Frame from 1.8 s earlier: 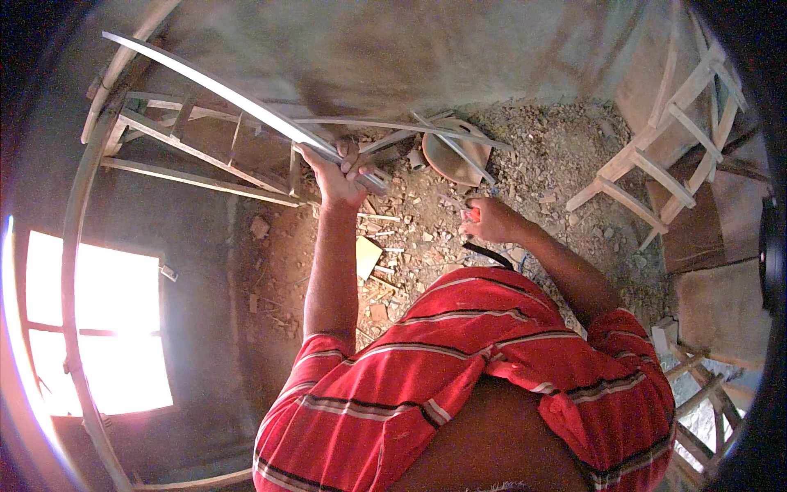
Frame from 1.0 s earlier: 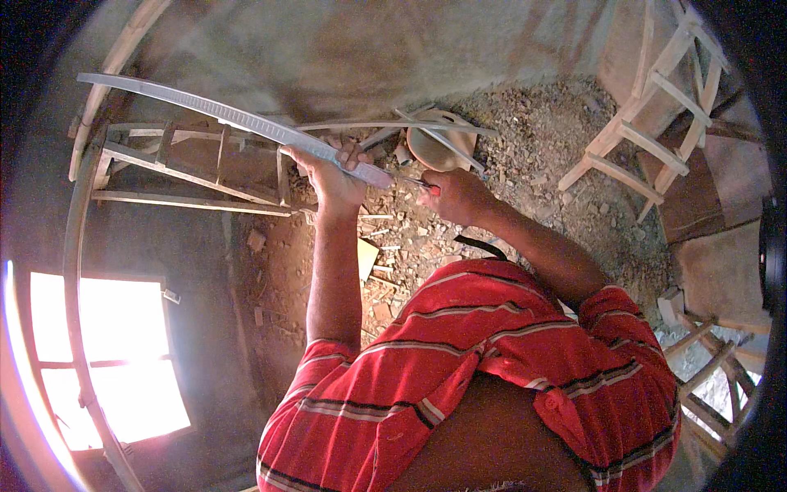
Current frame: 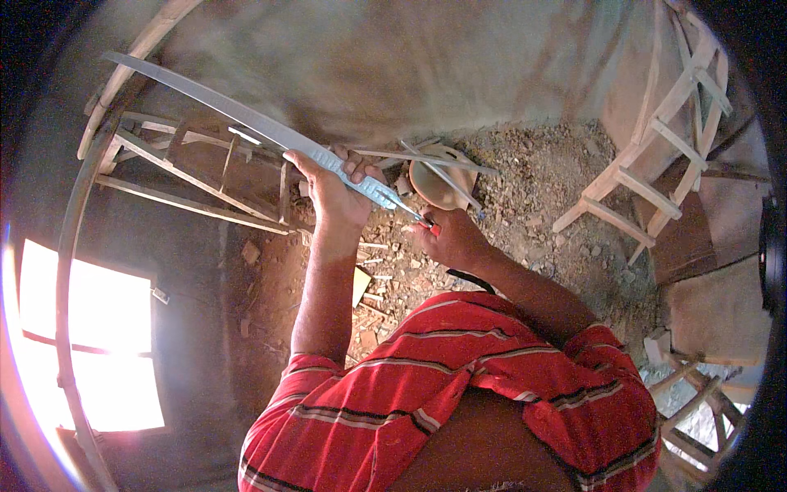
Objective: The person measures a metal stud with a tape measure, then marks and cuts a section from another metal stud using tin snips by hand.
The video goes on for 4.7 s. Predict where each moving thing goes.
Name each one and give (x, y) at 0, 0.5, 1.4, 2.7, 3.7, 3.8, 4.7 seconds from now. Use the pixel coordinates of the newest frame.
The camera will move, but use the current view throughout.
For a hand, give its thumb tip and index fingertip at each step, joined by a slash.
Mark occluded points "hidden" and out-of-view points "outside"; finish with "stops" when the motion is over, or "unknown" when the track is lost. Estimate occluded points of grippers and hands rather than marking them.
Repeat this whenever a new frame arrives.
long silver metal stud: (261, 124) (258, 112) (222, 154) (343, 220) (426, 290) (427, 288) (269, 148)
red-handled tin snips: (421, 219) (438, 191) (492, 219) (491, 214) (543, 257) (552, 266) (487, 228)
left hand: (284, 155)/(337, 158) (283, 144)/(351, 140) (241, 169)/(273, 164) (350, 224)/(340, 221) (452, 294)/(448, 286) (457, 292)/(453, 281) (403, 223)/(389, 201)
right hand: (413, 231)/(424, 226) (405, 185)/(401, 165) (486, 233)/(489, 233) (474, 218)/(476, 206) (546, 268)/(547, 249) (553, 278)/(557, 263) (484, 247)/(487, 238)

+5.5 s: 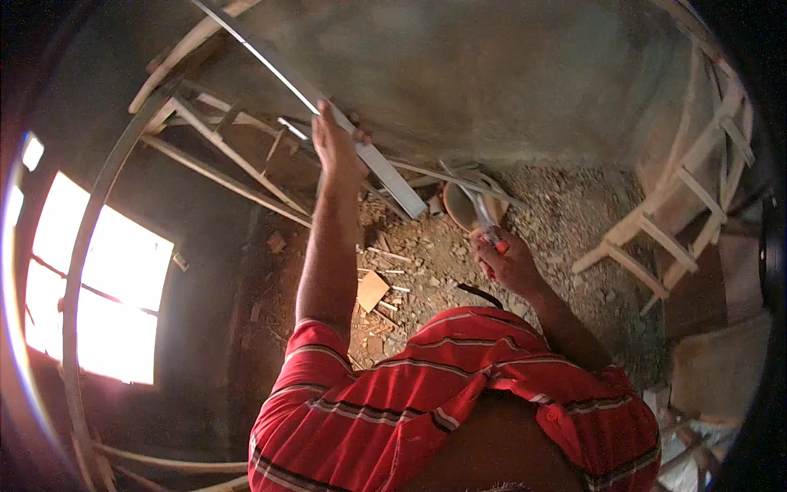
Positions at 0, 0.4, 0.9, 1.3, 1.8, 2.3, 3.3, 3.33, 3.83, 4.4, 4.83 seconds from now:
long silver metal stud: (314, 101) (338, 88) (339, 93) (341, 95) (337, 101) (338, 103) (338, 109) (338, 109) (340, 108) (338, 111) (326, 117)
red-handled tin snips: (492, 231) (477, 242) (472, 242) (470, 241) (461, 240) (461, 240) (453, 242) (453, 243) (454, 242) (455, 243) (451, 250)
left hand: (321, 105)/(338, 108) (336, 84)/(356, 86) (343, 93)/(357, 94) (346, 95)/(356, 91) (345, 104)/(355, 101) (377, 135)/(401, 141) (371, 135)/(395, 146) (372, 135)/(395, 146) (375, 135)/(399, 145) (373, 140)/(396, 148) (349, 132)/(374, 138)
right hand: (479, 244)/(474, 242) (466, 252)/(468, 251) (459, 251)/(467, 248) (458, 247)/(466, 250) (450, 248)/(456, 250) (448, 245)/(457, 254) (440, 248)/(448, 253) (440, 248)/(448, 252) (442, 245)/(448, 251) (440, 246)/(449, 255) (443, 258)/(449, 259)

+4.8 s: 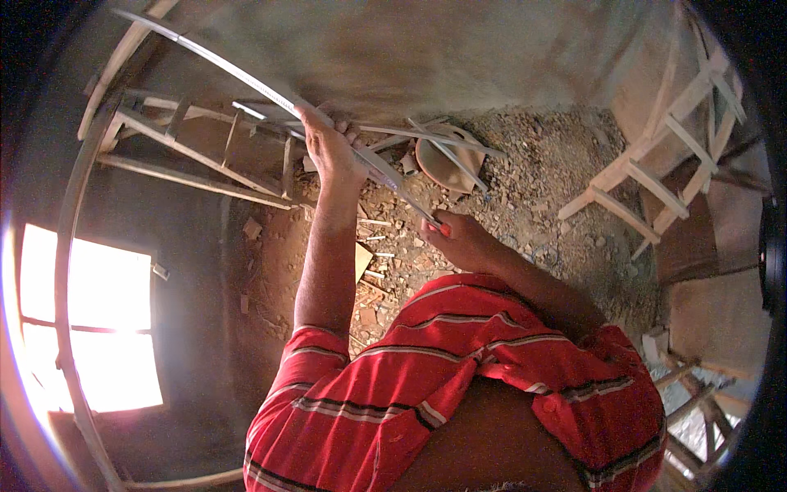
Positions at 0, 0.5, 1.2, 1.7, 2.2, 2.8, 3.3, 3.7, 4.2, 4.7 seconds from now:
long silver metal stud: (273, 96) (269, 104) (270, 106) (268, 104) (263, 97) (281, 81) (285, 83) (279, 89) (269, 104) (267, 108)
red-handled tin snips: (433, 220) (433, 219) (424, 216) (420, 212) (435, 217) (437, 197) (437, 198) (435, 204) (439, 214) (431, 215)
left hand: (300, 107)/(330, 109) (287, 128)/(330, 114) (287, 132)/(331, 120) (293, 135)/(339, 118) (297, 138)/(336, 127) (310, 110)/(352, 106) (309, 109)/(351, 107) (305, 119)/(344, 115) (294, 131)/(336, 136) (289, 137)/(330, 141)
right hand: (425, 231)/(432, 229) (430, 235)/(444, 229) (422, 228)/(436, 223) (418, 228)/(432, 219) (432, 229)/(442, 222) (428, 210)/(436, 214) (426, 210)/(436, 213) (423, 228)/(439, 220) (434, 244)/(443, 228) (428, 242)/(438, 229)

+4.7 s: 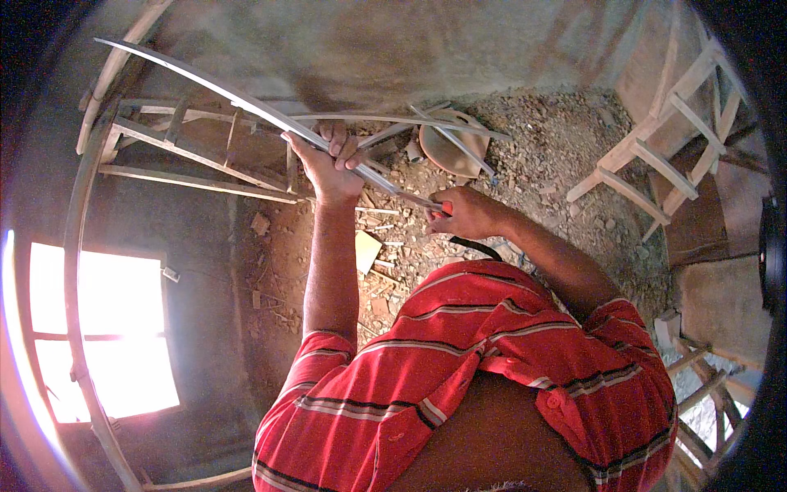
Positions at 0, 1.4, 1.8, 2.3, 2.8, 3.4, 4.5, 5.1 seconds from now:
long silver metal stud: (258, 108) (267, 108) (270, 105) (272, 104) (269, 108) (265, 120) (248, 141) (249, 138)
left hand: (283, 135)/(325, 136) (321, 116)/(336, 132) (330, 106)/(338, 124) (329, 108)/(339, 126) (327, 114)/(336, 126) (300, 141)/(338, 134) (280, 167)/(319, 153) (280, 164)/(321, 150)
right hand: (432, 233)/(442, 218) (437, 233)/(448, 227) (433, 217)/(446, 210) (433, 214)/(442, 203) (433, 216)/(445, 207) (432, 231)/(445, 217) (446, 237)/(447, 222) (435, 232)/(437, 221)

